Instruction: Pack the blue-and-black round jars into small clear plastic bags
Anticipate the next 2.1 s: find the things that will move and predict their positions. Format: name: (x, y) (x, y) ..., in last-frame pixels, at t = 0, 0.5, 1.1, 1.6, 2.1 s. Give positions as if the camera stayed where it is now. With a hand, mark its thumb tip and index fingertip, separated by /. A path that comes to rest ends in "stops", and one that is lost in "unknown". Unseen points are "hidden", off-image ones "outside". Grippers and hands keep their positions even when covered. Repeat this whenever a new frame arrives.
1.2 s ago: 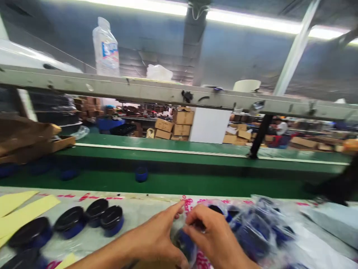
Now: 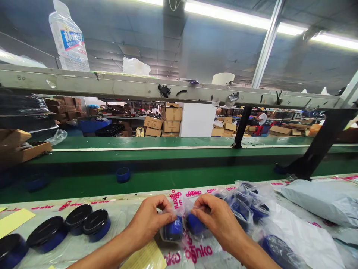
blue-and-black jar in clear bag: (172, 228) (175, 240) (183, 237) (204, 232) (201, 227)
blue-and-black jar in clear bag: (196, 222) (191, 231) (200, 242) (230, 238) (230, 237)
blue-and-black jar in clear bag: (238, 213) (238, 213) (238, 213) (238, 213) (230, 199)
left hand: (175, 217)/(170, 216) (180, 235)/(170, 231) (188, 252)/(193, 235) (223, 216)/(213, 191) (212, 196)/(214, 198)
right hand: (195, 210)/(196, 213) (180, 263)/(176, 211) (186, 238)/(192, 238) (238, 215)/(233, 199) (235, 213)/(231, 209)

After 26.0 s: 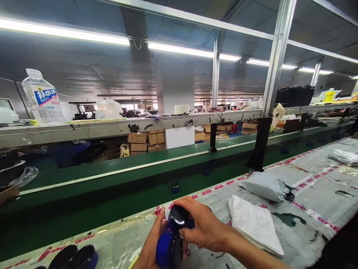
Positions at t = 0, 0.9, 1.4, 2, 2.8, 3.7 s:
blue-and-black round jar: (168, 250) (175, 223) (172, 211) (173, 216) (173, 218) (187, 209)
blue-and-black round jar: (180, 219) (205, 215) (200, 203) stops
left hand: (167, 209)/(179, 221) (173, 211)/(175, 211) (173, 219)/(174, 198) (169, 228)/(181, 209) (173, 230)/(176, 212) (183, 218)/(192, 202)
right hand: (187, 232)/(174, 204) (209, 226)/(200, 204) (202, 208)/(196, 197) (202, 209)/(194, 194) (205, 203)/(199, 186) (216, 205)/(212, 190)

